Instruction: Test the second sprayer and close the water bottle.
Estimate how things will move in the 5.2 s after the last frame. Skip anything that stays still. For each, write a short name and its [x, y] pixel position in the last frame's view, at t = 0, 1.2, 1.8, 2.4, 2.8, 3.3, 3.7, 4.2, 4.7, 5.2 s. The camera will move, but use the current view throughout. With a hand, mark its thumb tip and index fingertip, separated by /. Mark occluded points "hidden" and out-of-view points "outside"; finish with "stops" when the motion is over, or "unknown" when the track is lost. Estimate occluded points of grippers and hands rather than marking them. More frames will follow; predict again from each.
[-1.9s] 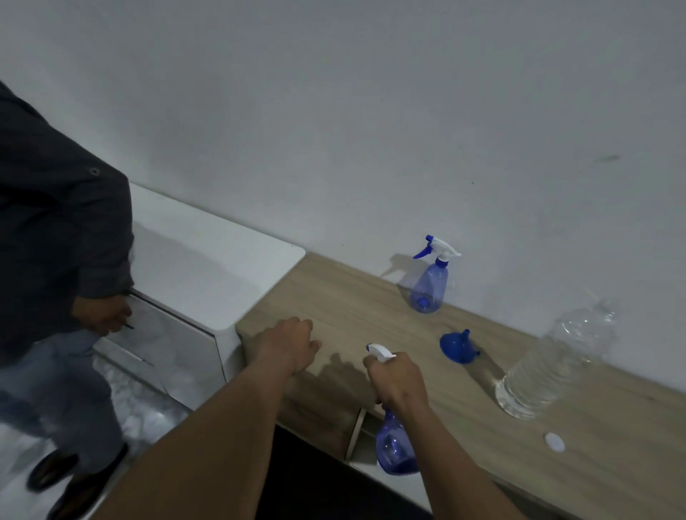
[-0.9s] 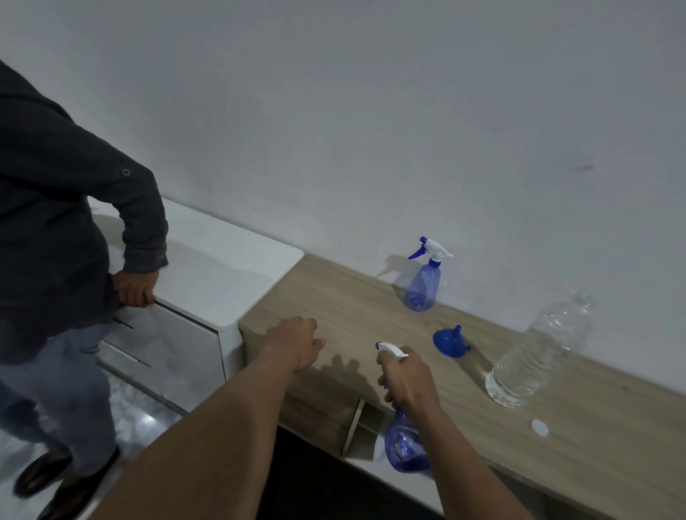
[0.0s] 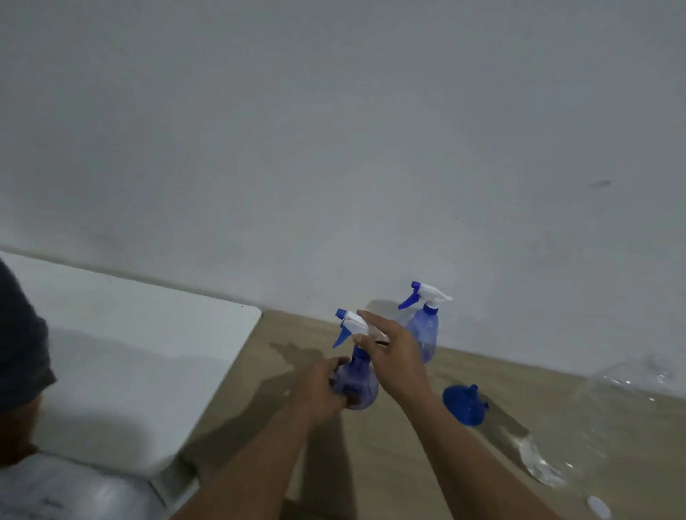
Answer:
round blue spray bottle with narrow neck: [356, 370] [353, 325] stops
large clear plastic water bottle: [592, 423] [592, 423] [592, 423] [592, 423] [589, 413] [608, 423] [605, 418] [601, 417] [597, 416] [603, 419]
white bottle cap: [598, 507] [598, 507] [598, 507] [598, 507] [638, 485] outside [685, 360] [661, 361] [672, 364] [683, 370]
left hand: [360, 399]/[353, 370] [360, 334]/[348, 312] [403, 384]/[399, 361] [587, 467]/[564, 417] [596, 462]/[559, 402] [657, 464]/[580, 394] [651, 439]/[581, 375] [647, 442]/[578, 388] [643, 441]/[578, 390] [662, 447]/[583, 392]
right hand: [361, 334]/[358, 310] [359, 296]/[365, 275] [447, 390]/[461, 388] [635, 516]/[648, 511] [608, 516]/[598, 490] outside/[685, 440] outside/[667, 342] [665, 367]/[648, 353] [665, 362]/[685, 379] [650, 356]/[678, 366]

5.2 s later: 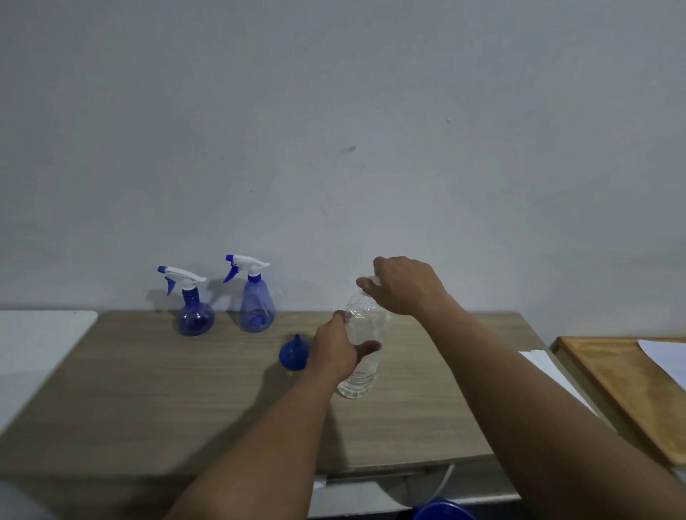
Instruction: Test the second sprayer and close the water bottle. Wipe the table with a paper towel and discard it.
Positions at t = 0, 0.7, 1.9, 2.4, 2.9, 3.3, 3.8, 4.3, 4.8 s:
large clear plastic water bottle: [363, 333] [362, 334] [353, 284] [352, 278] stops
white bottle cap: [374, 280] [371, 284] [359, 237] stops
small blue funnel: [295, 353] [295, 353] [303, 324] stops
left hand: [384, 341]/[348, 317] [380, 353]/[343, 316] [309, 333]/[293, 314] [311, 329]/[296, 311] [321, 330]/[317, 320] [419, 335]/[418, 324] [511, 365]/[516, 354] [520, 365]/[522, 368] [539, 347]/[541, 351]
right hand: [363, 276]/[384, 279] [361, 292]/[372, 281] [335, 305]/[360, 287] [332, 300]/[359, 283] [368, 321]/[385, 312] [463, 362]/[480, 368] [553, 405]/[566, 407] [548, 406]/[553, 410] [580, 385]/[574, 389]

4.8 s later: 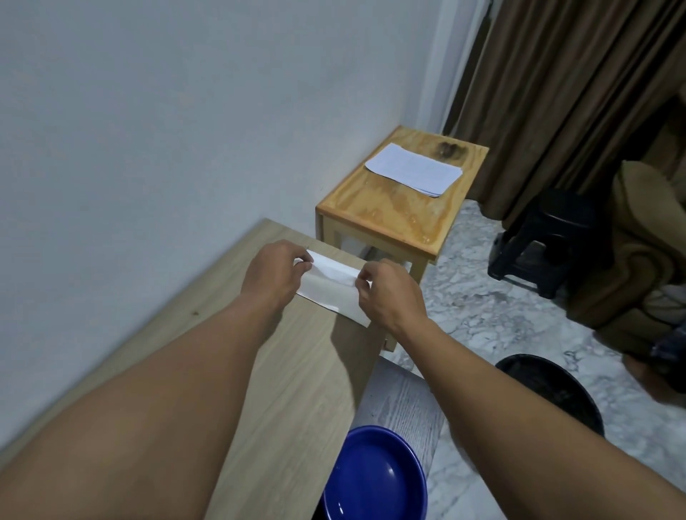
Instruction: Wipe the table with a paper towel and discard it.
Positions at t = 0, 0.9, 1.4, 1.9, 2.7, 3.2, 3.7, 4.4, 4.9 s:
white paper towel: [333, 274] [315, 233] [172, 321] hidden hidden outside outside outside outside
left hand: [305, 260]/[309, 260] [264, 206]/[281, 208] [29, 354]/[53, 358] unknown
right hand: [364, 276]/[362, 282] [359, 212]/[344, 209] [195, 319]/[200, 333] unknown

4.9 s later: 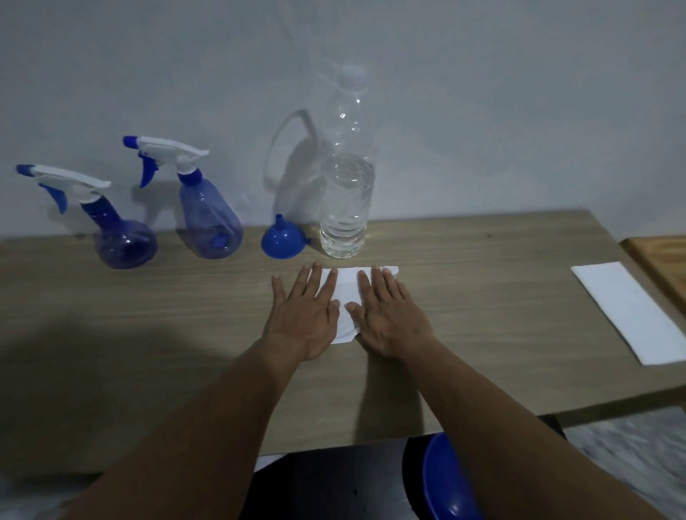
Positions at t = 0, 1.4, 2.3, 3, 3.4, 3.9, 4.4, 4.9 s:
white paper towel: [346, 301] [69, 358] [203, 403] [417, 395] [424, 420] outside outside outside
left hand: [335, 297]/[331, 266] [44, 363]/[53, 320] [191, 407]/[186, 357] [404, 399]/[389, 354] [401, 403]/[402, 394] [665, 433]/outside outside outside
right hand: [352, 303]/[364, 269] [64, 367]/[104, 321] [187, 436]/[234, 363] [437, 410]/[439, 362] [471, 414]/[446, 390] outside outside outside

